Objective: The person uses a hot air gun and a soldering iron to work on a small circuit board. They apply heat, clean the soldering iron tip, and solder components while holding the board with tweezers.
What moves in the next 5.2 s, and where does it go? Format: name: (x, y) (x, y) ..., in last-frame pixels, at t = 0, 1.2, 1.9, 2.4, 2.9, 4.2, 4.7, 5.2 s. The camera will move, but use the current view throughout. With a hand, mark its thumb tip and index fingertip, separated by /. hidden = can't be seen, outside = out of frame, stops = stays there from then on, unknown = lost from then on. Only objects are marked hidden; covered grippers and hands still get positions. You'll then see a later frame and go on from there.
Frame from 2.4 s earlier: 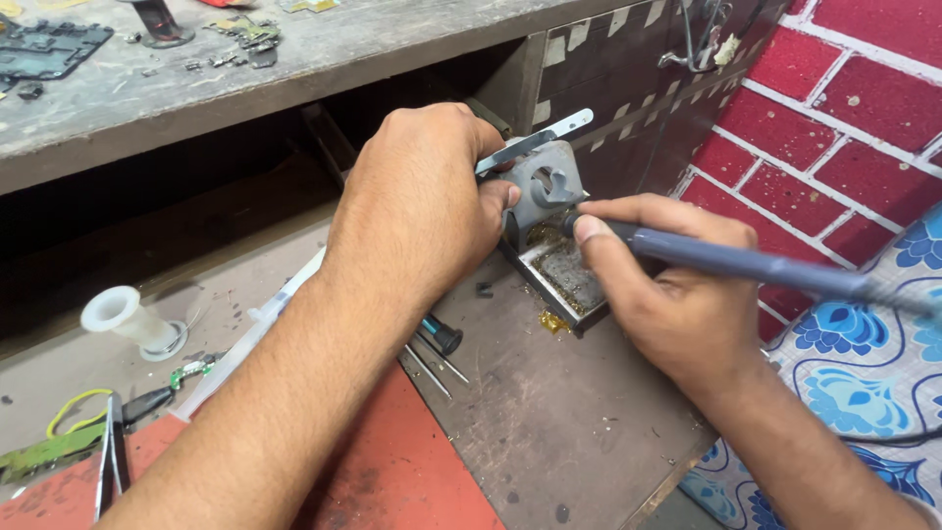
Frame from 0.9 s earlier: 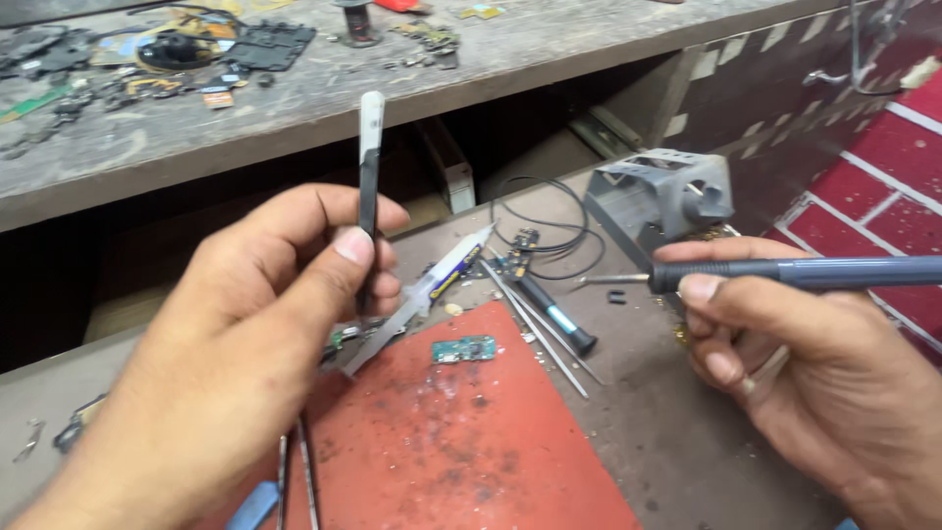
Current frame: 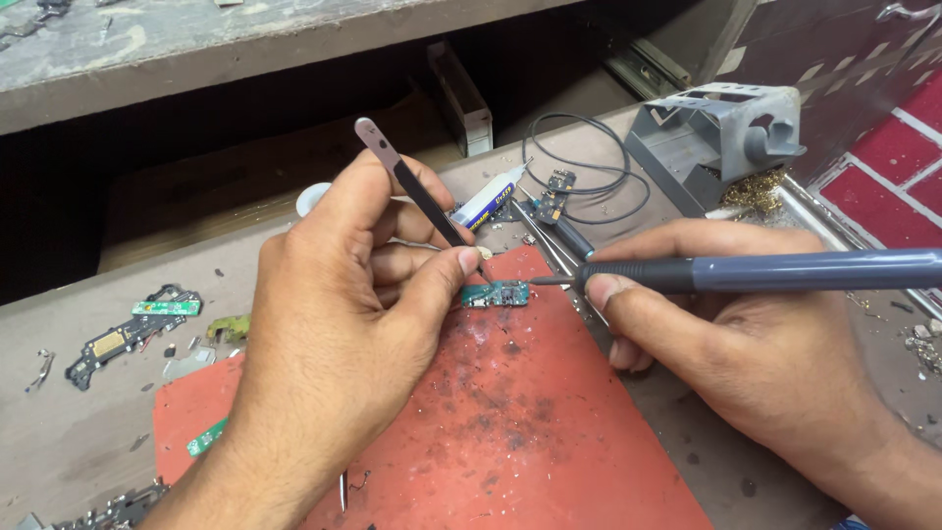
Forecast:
blue-handled soldering iron: (751, 272) (736, 319) (739, 322) (740, 320) (742, 321) (746, 310) stops
black and silver tweezers: (421, 197) (434, 218) (432, 220) (433, 225) (434, 226) (430, 228) stops
left hand: (457, 251)/(445, 207) (467, 266)/(461, 233) (466, 272)/(460, 238) (464, 274)/(462, 240) (469, 274)/(463, 242) (468, 276)/(461, 241) (466, 280)/(464, 248) (463, 280)/(462, 253)
right hand: (608, 286)/(594, 272) (596, 321)/(588, 297) (599, 323)/(596, 299) (598, 321)/(595, 298) (599, 321)/(585, 303) (603, 306)/(592, 288) stops

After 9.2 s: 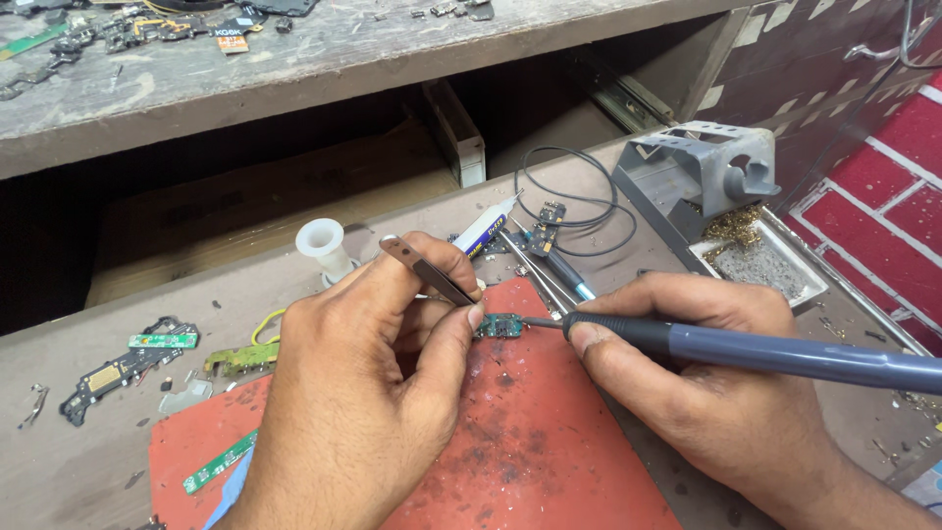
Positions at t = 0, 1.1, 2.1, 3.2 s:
blue-handled soldering iron: (732, 347) (749, 349) (754, 354) (756, 352)
black and silver tweezers: (434, 277) (407, 241) (418, 248) (428, 248)
left hand: (458, 321)/(464, 291) (456, 290)/(450, 237) (472, 282)/(454, 261) (478, 283)/(446, 294)
right hand: (588, 338)/(581, 326) (604, 336)/(593, 310) stops

